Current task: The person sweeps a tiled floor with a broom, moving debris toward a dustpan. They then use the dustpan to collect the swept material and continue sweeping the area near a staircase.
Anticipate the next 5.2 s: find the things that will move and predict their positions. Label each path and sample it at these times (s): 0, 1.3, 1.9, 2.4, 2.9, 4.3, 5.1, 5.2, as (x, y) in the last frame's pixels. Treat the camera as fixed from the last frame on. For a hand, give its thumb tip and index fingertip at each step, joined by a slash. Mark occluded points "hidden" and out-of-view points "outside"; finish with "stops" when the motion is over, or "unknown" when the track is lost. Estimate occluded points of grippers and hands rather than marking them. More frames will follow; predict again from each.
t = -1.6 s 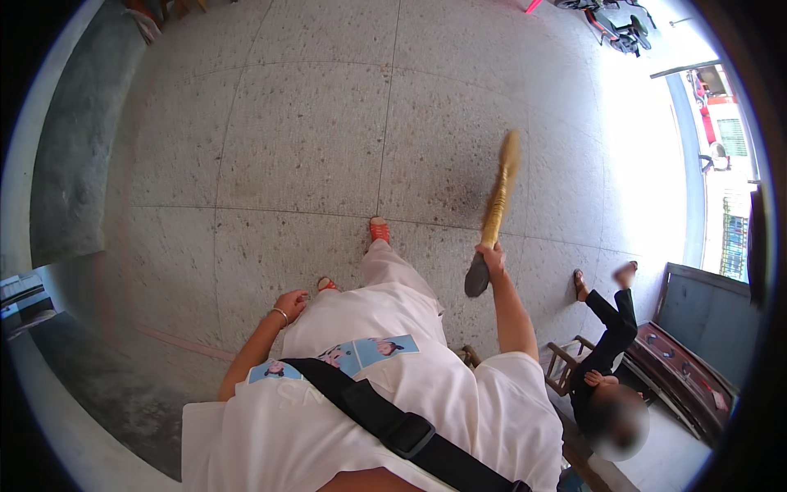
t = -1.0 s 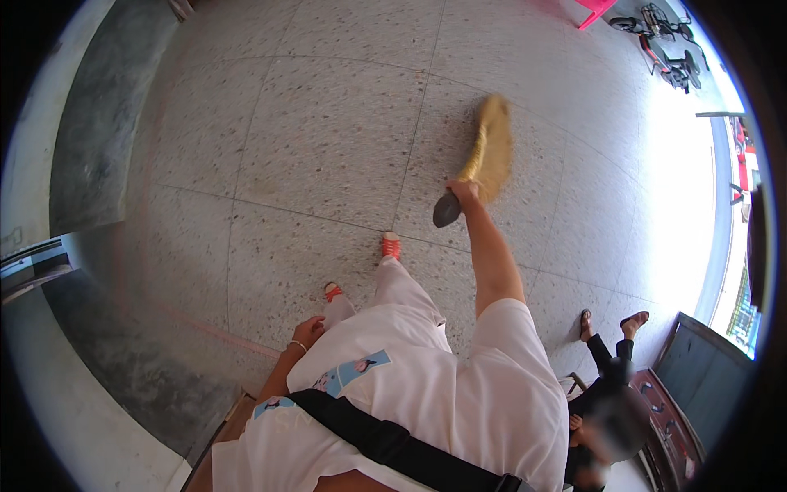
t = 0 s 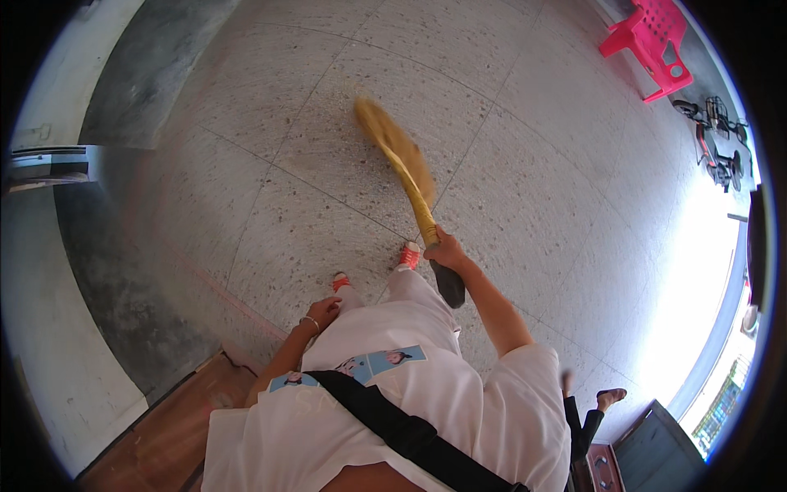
yellow straw broom: (414, 197) (541, 154) (462, 79) (566, 145) (618, 198) (415, 44) (352, 56) (369, 44)
left hand: (335, 310)/(338, 300) (356, 178)/(362, 173) (366, 157)/(372, 154) (381, 148)/(386, 145) (443, 108)/(447, 107) (391, 177)/(391, 175) (380, 213)/(382, 209) (377, 206)/(379, 203)
right hand: (426, 255)/(436, 224) (515, 169)/(520, 175) (484, 131)/(487, 121) (536, 219)/(561, 210) (594, 194)/(594, 201) (453, 66)/(452, 63) (390, 72)/(387, 68) (417, 68)/(407, 48)

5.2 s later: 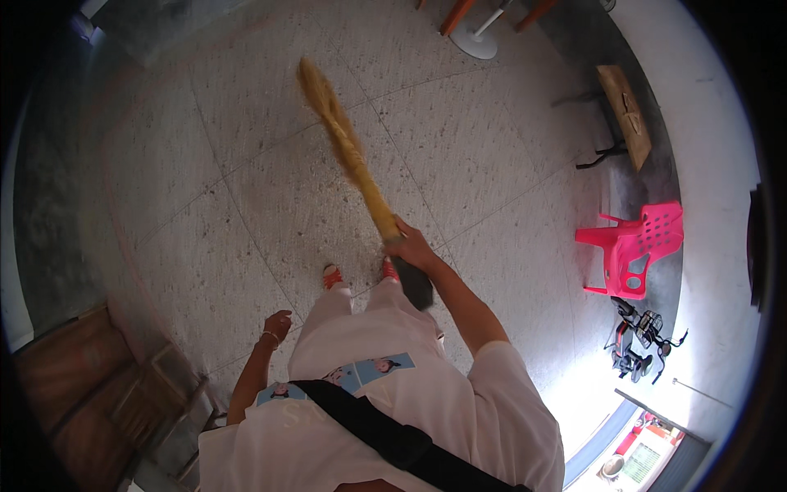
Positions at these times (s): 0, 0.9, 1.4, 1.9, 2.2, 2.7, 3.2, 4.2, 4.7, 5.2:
yellow straw broom: (365, 183) (488, 158) (380, 92) (407, 111) (325, 113) (399, 53) (381, 55) outside outside outside
left hand: (287, 317)/(290, 312) (365, 249)/(365, 240) (361, 238)/(360, 229) (342, 241)/(342, 233) (327, 247)/(329, 240) (319, 211)/(322, 206) (354, 160)/(352, 154) (320, 57)/(321, 56) (302, 40)/(304, 40) (307, 27)/(307, 28)
right hand: (388, 247)/(396, 211) (462, 175)/(465, 180) (394, 128)/(399, 115) (405, 140)/(409, 140) (334, 139)/(334, 138) (430, 97)/(430, 79) (374, 78)/(375, 78) (388, 9)/(392, 12) outside outside

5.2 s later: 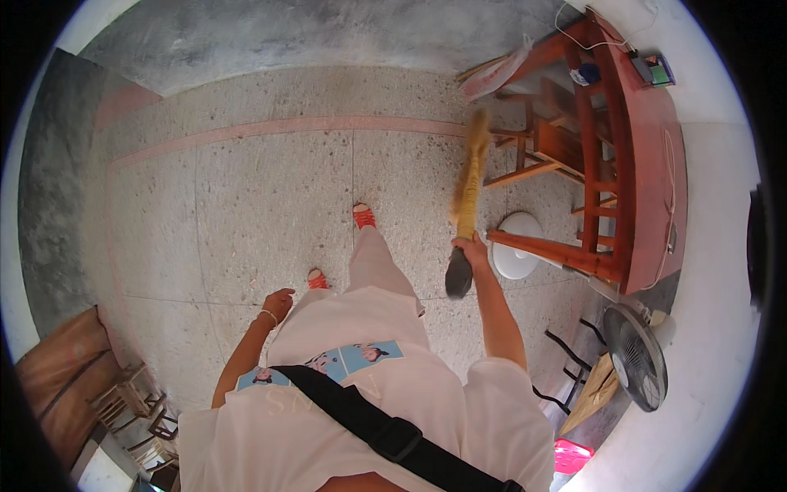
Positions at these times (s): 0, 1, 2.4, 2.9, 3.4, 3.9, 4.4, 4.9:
yellow straw broom: (469, 200) (385, 123) (214, 163) (257, 118) (168, 101) (200, 85) (189, 79) (167, 97)
left hand: (290, 299)/(293, 293) (329, 275)/(328, 266) (288, 290)/(289, 281) (280, 270)/(281, 263) (270, 224)/(269, 219) (263, 205)/(262, 203) (268, 204)/(265, 201) (279, 201)/(277, 198)
right hand: (454, 241)/(463, 232) (362, 157)/(367, 155) (237, 171)/(246, 174) (257, 126)/(265, 128) (178, 101)/(185, 104) (219, 89)/(222, 87) (210, 84)/(211, 83) (191, 90)/(194, 89)

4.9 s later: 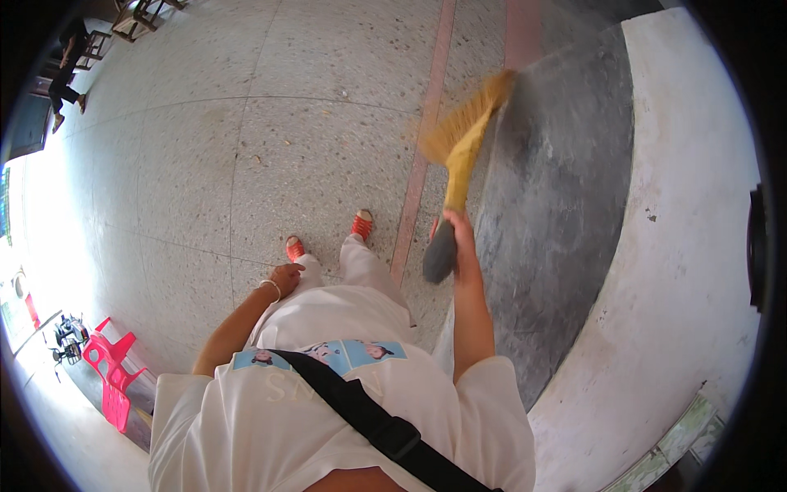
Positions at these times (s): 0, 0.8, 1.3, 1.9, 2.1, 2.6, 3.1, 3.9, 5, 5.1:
yellow straw broom: (460, 167) (368, 245) (239, 316) (340, 251) (399, 203) (436, 188) (402, 234) (237, 286) (177, 254) (176, 240)
left hand: (297, 277)/(302, 270) (300, 316)/(304, 310) (299, 358)/(300, 351) (320, 352)/(321, 346) (331, 340)/(332, 332) (353, 333)/(351, 323) (352, 326)/(352, 317) (309, 350)/(307, 342) (295, 335)/(294, 328) (296, 332)/(295, 325)
right hand: (447, 213)/(449, 209) (370, 260)/(372, 262) (275, 336)/(280, 330) (388, 273)/(388, 266) (446, 235)/(445, 226) (454, 238)/(457, 229) (437, 279)/(441, 274) (267, 291)/(275, 288) (195, 261)/(199, 255) (191, 245)/(195, 240)

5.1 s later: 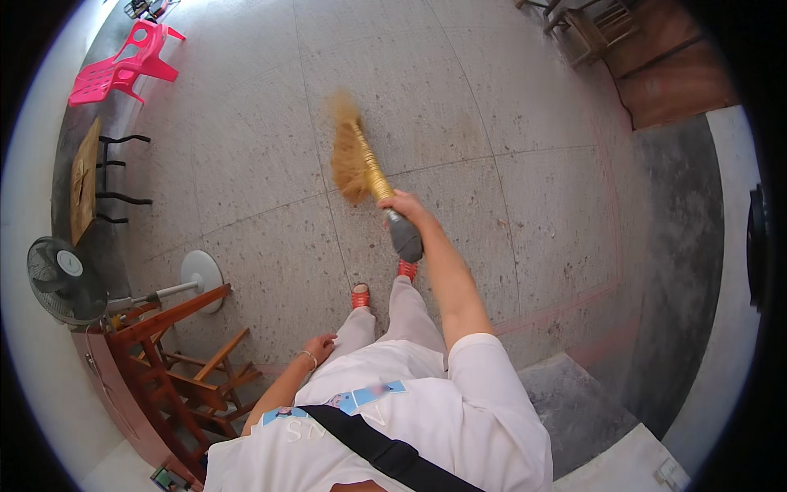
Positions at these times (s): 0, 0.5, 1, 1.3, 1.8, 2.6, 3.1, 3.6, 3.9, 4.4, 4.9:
yellow straw broom: (374, 175) (480, 244) (503, 311) (445, 307) (533, 353) (537, 342) (494, 232) (500, 210) (561, 267) (555, 237) (591, 296)
left hand: (331, 345)/(334, 337) (325, 319)/(329, 314) (317, 337)/(322, 333) (326, 340)/(331, 335) (393, 362)/(398, 356) (431, 332)/(437, 326) (415, 284)/(419, 279) (380, 269)/(383, 266) (405, 261)/(408, 258) (431, 266)/(433, 266) (488, 276)/(491, 274)
right hand: (381, 204)/(382, 201) (481, 281)/(478, 283) (484, 336)/(489, 328) (443, 348)/(447, 333) (519, 384)/(524, 374) (515, 377)/(527, 366) (491, 284)/(492, 263) (504, 247)/(502, 239) (551, 292)/(549, 289) (546, 271)/(544, 263) (581, 328)/(578, 322)

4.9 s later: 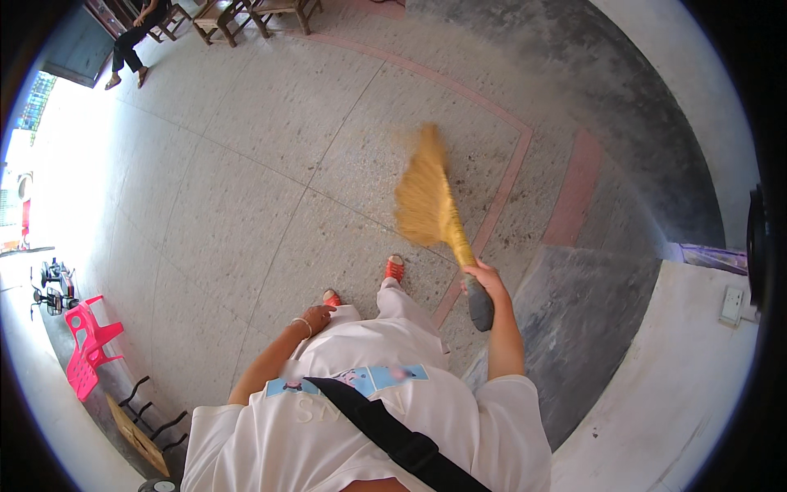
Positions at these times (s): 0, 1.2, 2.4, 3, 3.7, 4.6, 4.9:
yellow straw broom: (451, 226) (433, 261) (420, 207) (459, 246) (470, 286) (446, 293) (434, 282)
left hand: (328, 319)/(334, 312) (328, 190)/(335, 190) (311, 211)/(317, 212) (318, 208)/(323, 212) (313, 280)/(318, 276) (289, 315)/(298, 309) (287, 311)/(294, 304)
right hand: (465, 269)/(466, 259) (397, 365)/(421, 356) (414, 252)/(420, 248) (443, 289)/(444, 286) (471, 324)/(460, 333) (450, 338)/(435, 344) (438, 332)/(425, 340)

